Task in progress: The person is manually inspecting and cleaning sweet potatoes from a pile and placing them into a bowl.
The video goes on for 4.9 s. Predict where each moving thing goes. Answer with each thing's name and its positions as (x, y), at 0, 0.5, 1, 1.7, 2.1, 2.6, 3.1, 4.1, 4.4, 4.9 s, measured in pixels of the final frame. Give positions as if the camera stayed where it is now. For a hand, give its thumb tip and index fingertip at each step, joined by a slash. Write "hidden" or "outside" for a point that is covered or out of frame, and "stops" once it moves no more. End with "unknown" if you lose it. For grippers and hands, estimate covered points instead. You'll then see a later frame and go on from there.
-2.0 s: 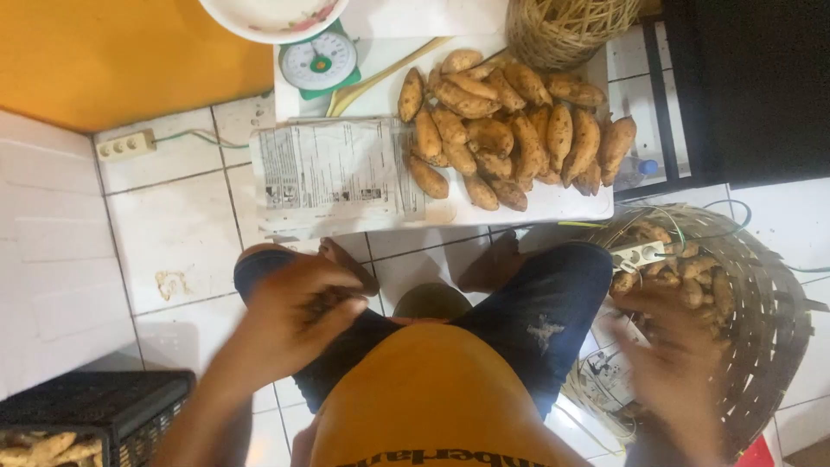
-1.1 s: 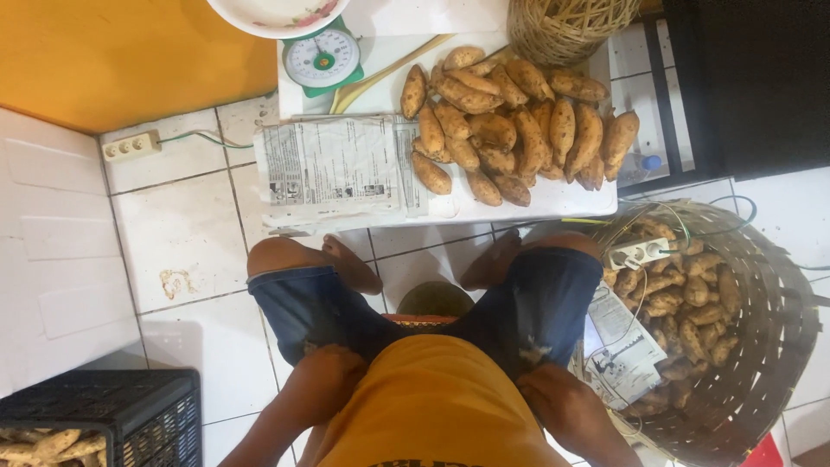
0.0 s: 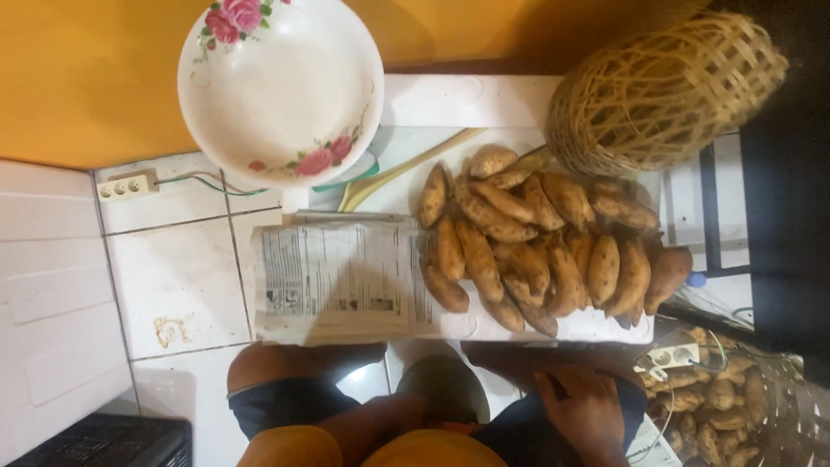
curved sweet potato: (565, 279) (565, 279) (565, 279) (565, 279) (565, 279) (565, 279) (531, 200) (479, 265) (477, 271) (483, 266)
left hand: (422, 380)/(416, 367) (424, 376)/(422, 361) (427, 373)/(430, 355) (410, 352)/(412, 323) (412, 335)/(410, 311) (413, 333)/(412, 311) (412, 334)/(412, 311) (483, 281)/(474, 249) (484, 272)/(476, 247) (473, 260)/(468, 229)
right hand: (542, 376)/(546, 371) (539, 361)/(542, 357) (533, 323)/(536, 317) (536, 303)/(538, 299) (529, 291)/(534, 288) (540, 264)/(547, 261) (511, 226)/(541, 200) (487, 290)/(486, 269) (484, 293)/(492, 269) (492, 296)/(498, 270)

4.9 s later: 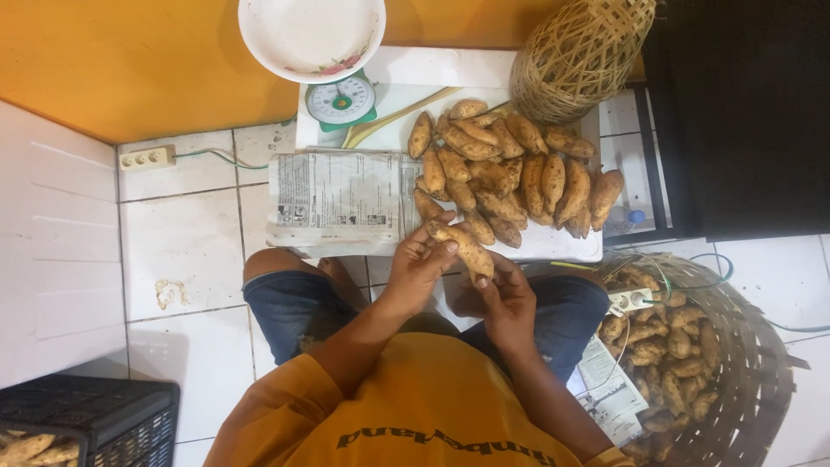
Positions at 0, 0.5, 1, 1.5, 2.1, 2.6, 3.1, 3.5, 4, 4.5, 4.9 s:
curved sweet potato: (464, 248) (463, 251) (456, 252) (451, 253) (447, 253) (445, 252) (445, 253) (446, 250) (448, 255) (457, 258) (451, 266)
left hand: (460, 244)/(456, 212) (444, 236)/(446, 214) (452, 247)/(450, 223) (454, 253)/(447, 224) (453, 253)/(443, 232) (441, 244)/(438, 232) (443, 253)/(441, 232) (423, 237)/(429, 222) (414, 234)/(431, 222) (447, 252)/(438, 222) (437, 248)/(436, 223)
right hand: (480, 281)/(486, 255) (474, 284)/(483, 257) (474, 282)/(484, 251) (467, 279)/(478, 255) (462, 281)/(468, 259) (464, 274)/(477, 249) (473, 264)/(463, 254) (463, 275)/(470, 250) (457, 282)/(468, 253) (466, 282)/(485, 252) (464, 286)/(479, 254)

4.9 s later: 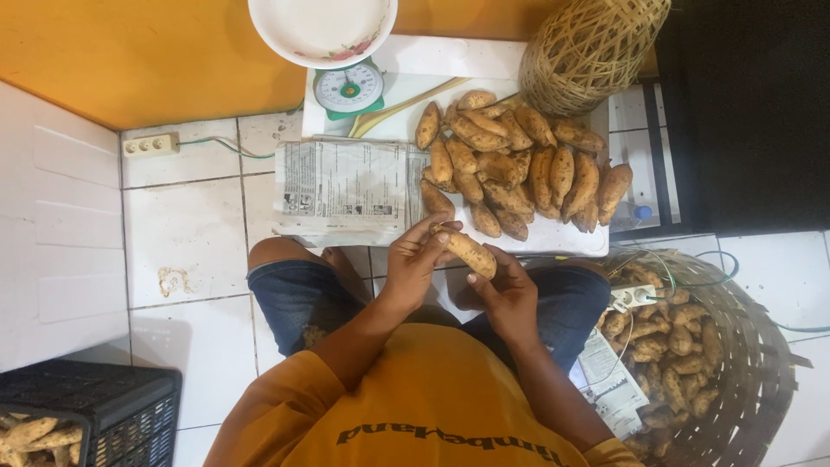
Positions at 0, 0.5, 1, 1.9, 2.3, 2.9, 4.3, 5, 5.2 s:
curved sweet potato: (467, 250) (466, 254) (468, 252) (461, 249) (470, 250) (481, 253) (470, 264) stops
left hand: (446, 237)/(445, 212) (449, 239)/(446, 214) (449, 238)/(441, 215) (437, 234)/(439, 226) (446, 243)/(444, 222) (456, 258)/(455, 244) (472, 271)/(482, 268) (478, 271)/(472, 289) (477, 272)/(472, 288)
right hand: (471, 276)/(487, 245) (470, 280)/(482, 253) (470, 277)/(488, 249) (494, 254)/(484, 238) (501, 250)/(500, 232) (507, 242)/(519, 220) (478, 263)/(475, 238) (482, 260)/(482, 231) (484, 261)/(484, 233)

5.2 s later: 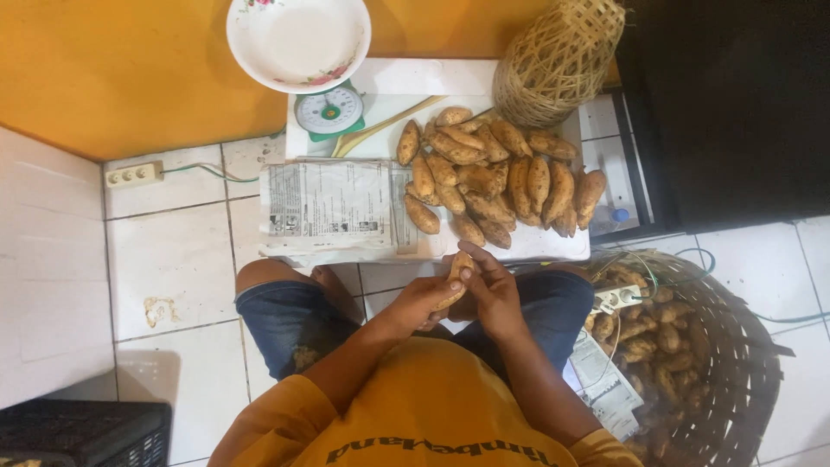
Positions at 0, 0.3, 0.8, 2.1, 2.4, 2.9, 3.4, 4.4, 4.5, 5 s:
curved sweet potato: (456, 279) (449, 283) (450, 282) (449, 279) (451, 269) (451, 259) (452, 252) (433, 253) (431, 252) (431, 263)
left hand: (461, 282)/(457, 298) (455, 285)/(451, 307) (453, 286)/(449, 308) (453, 285)/(452, 304) (460, 289)/(460, 290) (432, 260)/(445, 262) (430, 256)/(444, 248) (414, 241)/(414, 231) (408, 237)/(413, 230) (407, 243)/(419, 231)
right hand: (466, 271)/(465, 244) (457, 273)/(455, 246) (579, 324)/(666, 345) (532, 290)/(567, 273) (448, 272)/(457, 245) (462, 260)/(472, 233) (465, 251)/(478, 226) (445, 280)/(459, 252) (443, 279)/(456, 253) (442, 294)/(452, 267)

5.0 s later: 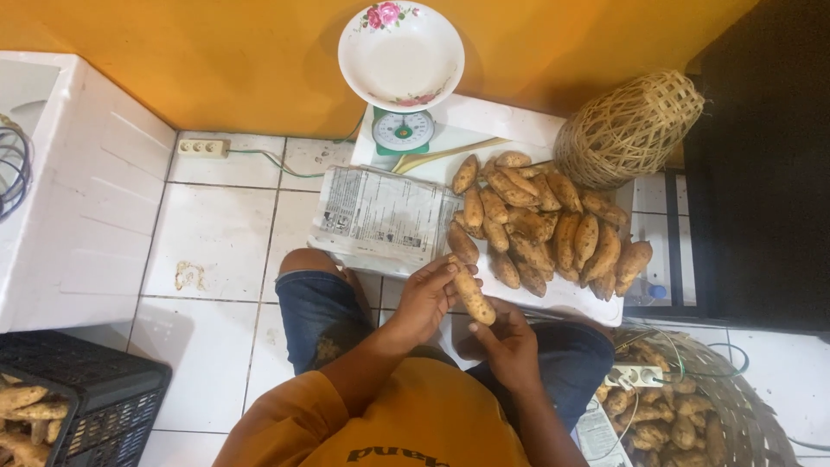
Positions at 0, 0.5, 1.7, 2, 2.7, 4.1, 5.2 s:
right hand: (473, 326)/(488, 302) (463, 335)/(480, 308) (473, 341)/(480, 319) (476, 336)/(482, 312) (472, 331)/(478, 303) (471, 326)/(474, 301) (479, 317)/(469, 299)

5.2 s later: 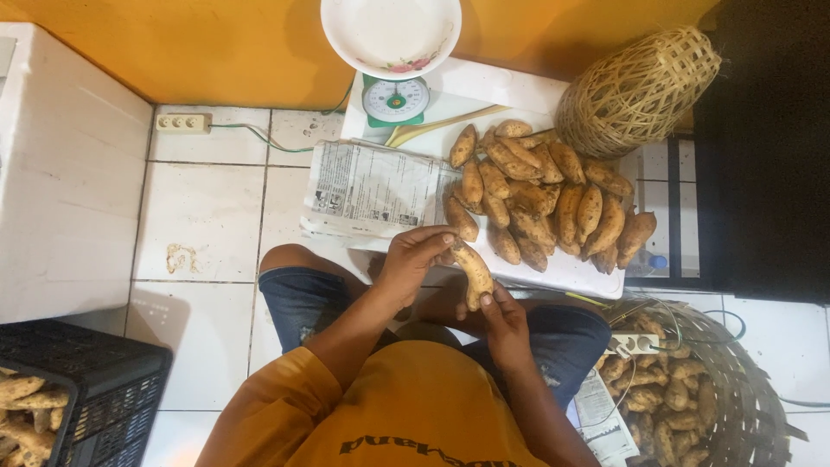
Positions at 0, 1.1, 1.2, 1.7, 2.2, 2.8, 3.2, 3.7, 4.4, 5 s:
curved sweet potato: (475, 272) (490, 278) (489, 279) (481, 279) (481, 285) (480, 292) (478, 270) (464, 253) (483, 270) (485, 276)
left hand: (450, 238)/(455, 230) (480, 303)/(492, 276) (482, 303)/(493, 280) (483, 290)/(490, 268) (480, 284)/(485, 293) (488, 293)/(494, 301) (474, 265)/(484, 290) (453, 238)/(471, 254) (479, 260)/(491, 266) (485, 268)/(489, 284)
right hand: (481, 295)/(470, 277) (515, 269)/(522, 249) (519, 264)/(515, 246) (505, 263)/(500, 245) (494, 280)/(495, 249) (489, 262)/(480, 248) (484, 268)/(490, 227) (453, 307)/(451, 272) (509, 249)/(497, 256) (512, 248)/(499, 257)

